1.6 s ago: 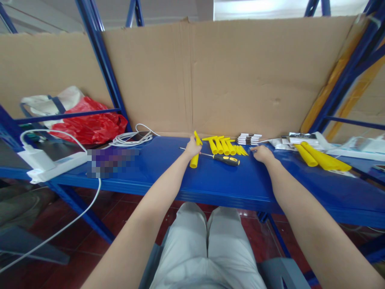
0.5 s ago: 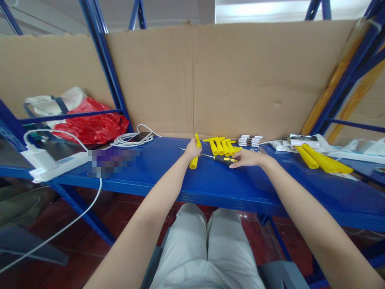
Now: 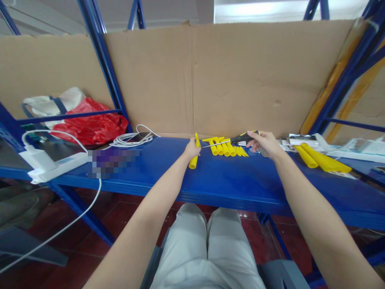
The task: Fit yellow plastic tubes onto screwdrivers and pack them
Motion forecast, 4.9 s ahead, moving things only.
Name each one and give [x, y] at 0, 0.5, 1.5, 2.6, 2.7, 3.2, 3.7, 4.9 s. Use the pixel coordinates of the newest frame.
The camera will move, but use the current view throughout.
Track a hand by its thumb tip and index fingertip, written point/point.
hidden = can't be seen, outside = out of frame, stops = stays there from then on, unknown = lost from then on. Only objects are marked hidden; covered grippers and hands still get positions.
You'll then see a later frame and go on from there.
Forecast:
black and yellow screwdriver: [237, 139] [251, 133] [246, 136] [245, 137] [245, 137] [248, 137] stops
right hand: [243, 131]/[248, 138] [276, 118]/[272, 130] [270, 121]/[267, 134] [263, 130]/[261, 133] [263, 129]/[262, 134] [267, 127]/[269, 135] stops

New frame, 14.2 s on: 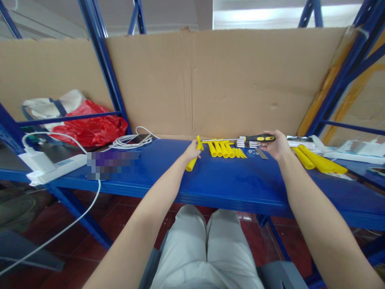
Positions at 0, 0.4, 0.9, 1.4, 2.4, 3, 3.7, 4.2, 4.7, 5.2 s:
right hand: [266, 130]/[265, 132] [266, 131]/[265, 131] [263, 132]/[265, 132] [264, 130]/[264, 133] [260, 131]/[265, 132] [260, 128]/[262, 135] [266, 122]/[265, 135] [261, 131]/[264, 134] [263, 132]/[265, 133] [264, 133]/[265, 133]

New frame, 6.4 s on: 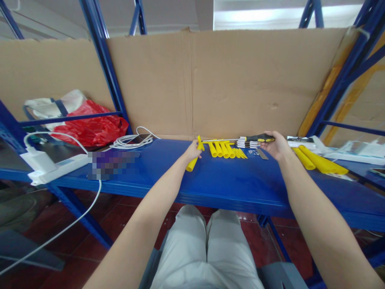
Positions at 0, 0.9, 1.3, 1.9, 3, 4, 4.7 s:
yellow plastic scraper with tubular handle: [196, 156] [195, 156] [196, 154] [206, 151] [219, 149] [208, 150] [208, 150]
black and yellow screwdriver: [248, 138] [247, 140] [243, 144] [218, 158] stops
left hand: [201, 152]/[201, 141] [201, 152]/[201, 142] [201, 151]/[202, 140] [210, 151]/[214, 138] [219, 156]/[225, 143] [214, 148]/[216, 132] [216, 147]/[215, 133]
right hand: [263, 133]/[265, 132] [268, 139]/[269, 132] [265, 140]/[263, 134] [238, 162]/[232, 156] [224, 145]/[230, 147] [238, 140]/[239, 142] [259, 156]/[257, 157]

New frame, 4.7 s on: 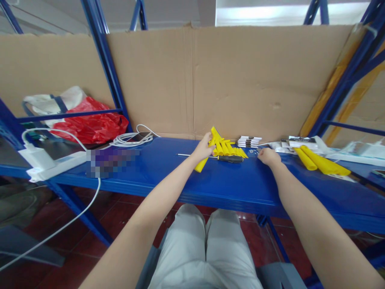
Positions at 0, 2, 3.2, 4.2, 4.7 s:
yellow plastic scraper with tubular handle: [209, 149] [225, 139] [211, 152] [216, 151] [216, 152]
left hand: [217, 146]/[216, 131] [233, 136]/[235, 120] [211, 152]/[223, 145] [215, 153]/[226, 149] [215, 154]/[226, 149]
right hand: [260, 156]/[258, 156] [254, 154]/[247, 153] [256, 156]/[251, 154] [235, 149]/[234, 151] [267, 151]/[266, 150]

